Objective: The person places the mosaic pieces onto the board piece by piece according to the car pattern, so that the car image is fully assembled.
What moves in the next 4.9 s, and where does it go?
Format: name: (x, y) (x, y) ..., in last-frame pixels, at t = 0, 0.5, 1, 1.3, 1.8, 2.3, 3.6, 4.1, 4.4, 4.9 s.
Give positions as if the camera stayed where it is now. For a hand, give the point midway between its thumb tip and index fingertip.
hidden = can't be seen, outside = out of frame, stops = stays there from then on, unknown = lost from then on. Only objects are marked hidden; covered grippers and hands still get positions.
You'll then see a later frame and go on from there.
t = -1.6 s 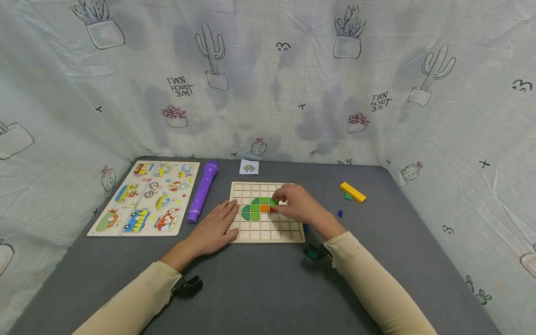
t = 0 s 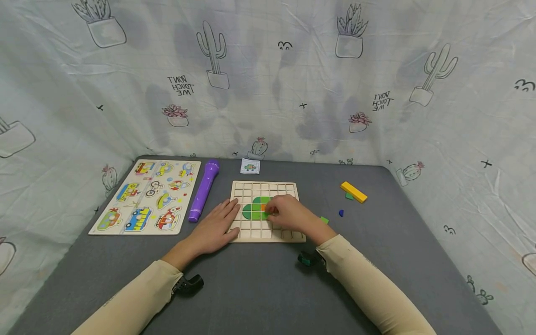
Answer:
light green square tile: (324, 221) (324, 221) (324, 221) (324, 221) (322, 220) (323, 215) (289, 205) (283, 208) (278, 212) (275, 216)
right hand: (264, 217) (282, 207) (305, 201) (316, 206) (319, 221) (320, 218) (286, 209) (274, 213) stops

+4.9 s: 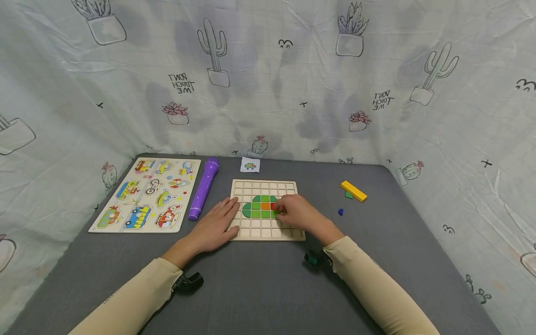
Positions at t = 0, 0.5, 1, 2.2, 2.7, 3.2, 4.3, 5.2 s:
dark green quarter-circle tile: (348, 195) (348, 195) hidden (339, 198) (338, 200) (324, 193) (289, 206) (283, 214)
right hand: (273, 216) (288, 206) (339, 198) (338, 199) (334, 203) (320, 197) (285, 213) (282, 217)

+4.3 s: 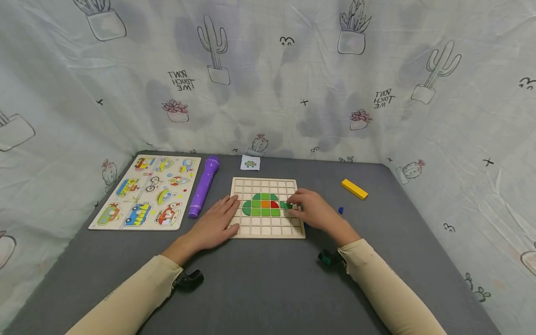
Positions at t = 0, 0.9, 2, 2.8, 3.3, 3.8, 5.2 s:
blue half-circle tile: (341, 210) (341, 210) (341, 210) (332, 204) (309, 197) (287, 207) (274, 219)
right hand: (285, 211) (282, 215) (342, 199) (332, 205) (309, 201) (285, 211) (273, 222)

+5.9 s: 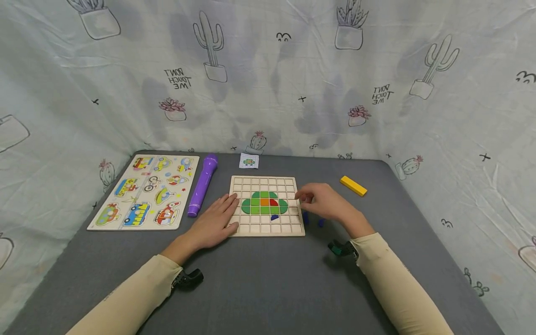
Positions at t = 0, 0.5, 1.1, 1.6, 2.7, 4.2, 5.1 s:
blue half-circle tile: (321, 223) (321, 223) (319, 221) (316, 215) (280, 216) (277, 220) (277, 220)
right hand: (296, 204) (319, 221) (316, 222) (314, 219) (277, 221) (283, 215) (305, 217)

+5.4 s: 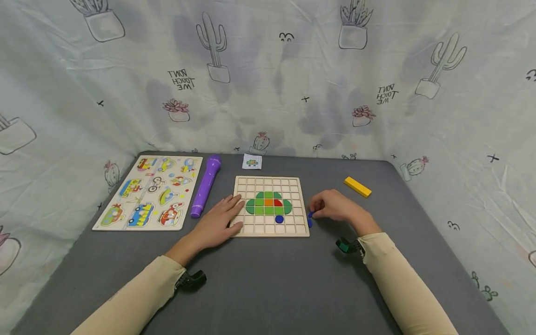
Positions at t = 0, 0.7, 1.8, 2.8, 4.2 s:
blue half-circle tile: (311, 214) (296, 203) (261, 215) stops
right hand: (310, 216) (296, 206) (260, 217) (259, 218) (309, 226)

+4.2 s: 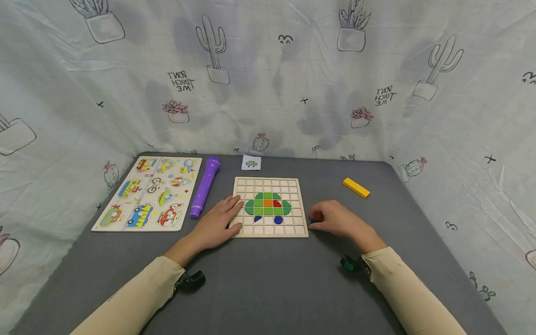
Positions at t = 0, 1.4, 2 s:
blue half-circle tile: (312, 221) (268, 214) hidden
right hand: (308, 227) (264, 220) unknown

